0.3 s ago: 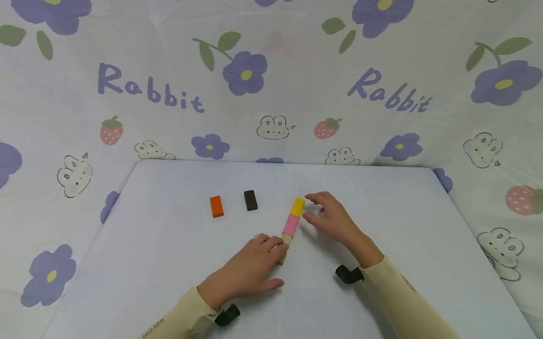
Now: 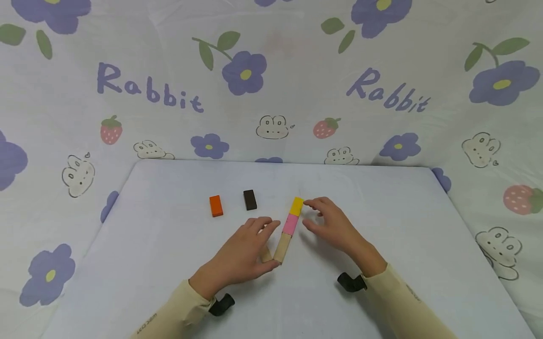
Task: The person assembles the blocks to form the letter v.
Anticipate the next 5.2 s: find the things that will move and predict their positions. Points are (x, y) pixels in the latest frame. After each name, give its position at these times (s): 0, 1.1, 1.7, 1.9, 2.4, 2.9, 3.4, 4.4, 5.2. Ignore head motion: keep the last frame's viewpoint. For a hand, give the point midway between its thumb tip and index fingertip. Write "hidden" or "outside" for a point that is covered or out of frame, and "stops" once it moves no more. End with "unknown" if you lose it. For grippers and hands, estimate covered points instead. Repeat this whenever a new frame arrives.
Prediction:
left hand: (284, 237) (250, 204) (252, 200) (252, 199) (254, 197) (254, 195) (255, 195) stops
right hand: (306, 208) (290, 238) (278, 256) (275, 259) stops

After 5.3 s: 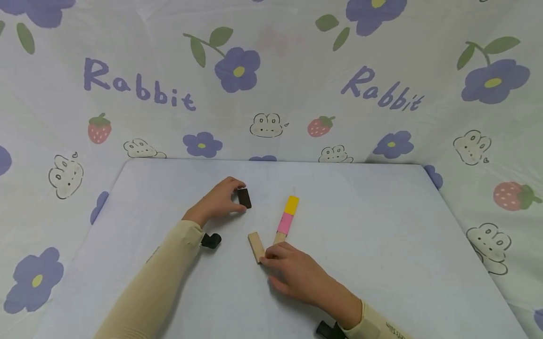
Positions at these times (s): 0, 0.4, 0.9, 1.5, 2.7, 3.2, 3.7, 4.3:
dark brown block: (244, 198) (244, 198) (245, 199) (246, 198) (246, 201) (245, 204) (246, 206) (247, 212)
left hand: (253, 195) (252, 195) (252, 196) (254, 196) (253, 199) (252, 202) (252, 204) (254, 209)

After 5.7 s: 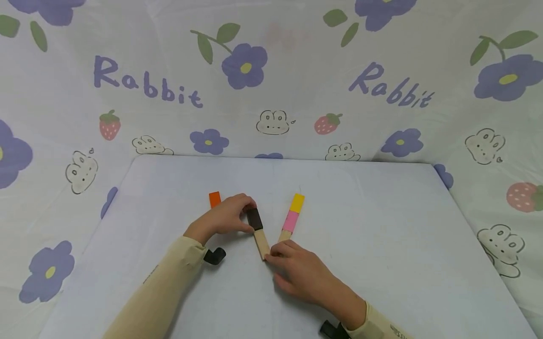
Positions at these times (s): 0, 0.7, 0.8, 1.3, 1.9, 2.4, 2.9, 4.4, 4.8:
left hand: (261, 215) (261, 216) (262, 215) (262, 215) (262, 215) (264, 213) (250, 198) (224, 198) (225, 199)

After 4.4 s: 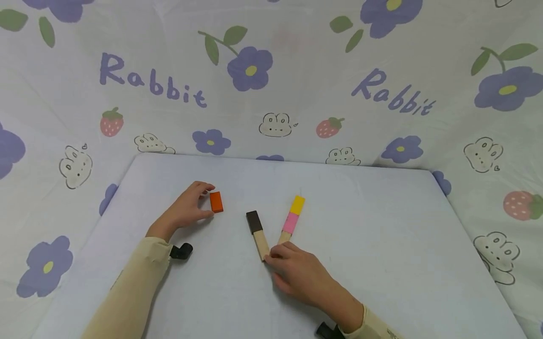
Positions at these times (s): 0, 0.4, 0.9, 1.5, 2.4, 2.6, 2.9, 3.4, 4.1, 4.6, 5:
orange block: (216, 202) (216, 202) (216, 201) (215, 201) (217, 203) (218, 202) (219, 202) (221, 201) (224, 200) (226, 200) (229, 199)
left hand: (224, 197) (225, 198) (225, 198) (225, 197) (227, 200) (228, 200) (228, 200) (231, 199) (234, 199) (236, 198) (239, 197)

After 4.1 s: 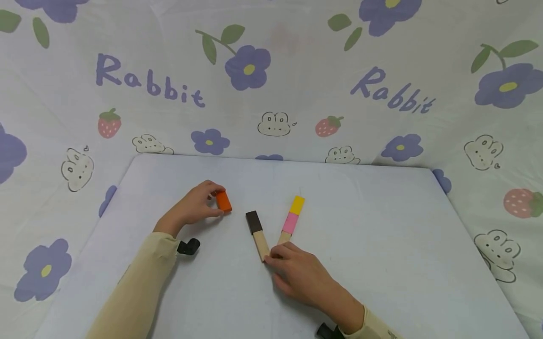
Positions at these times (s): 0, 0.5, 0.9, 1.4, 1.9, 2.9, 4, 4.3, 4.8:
orange block: (224, 201) (226, 200) (229, 199) (233, 199) (236, 197) (239, 197) (244, 199) stops
left hand: (233, 199) (235, 198) (238, 197) (242, 196) (244, 195) (248, 195) (252, 198) stops

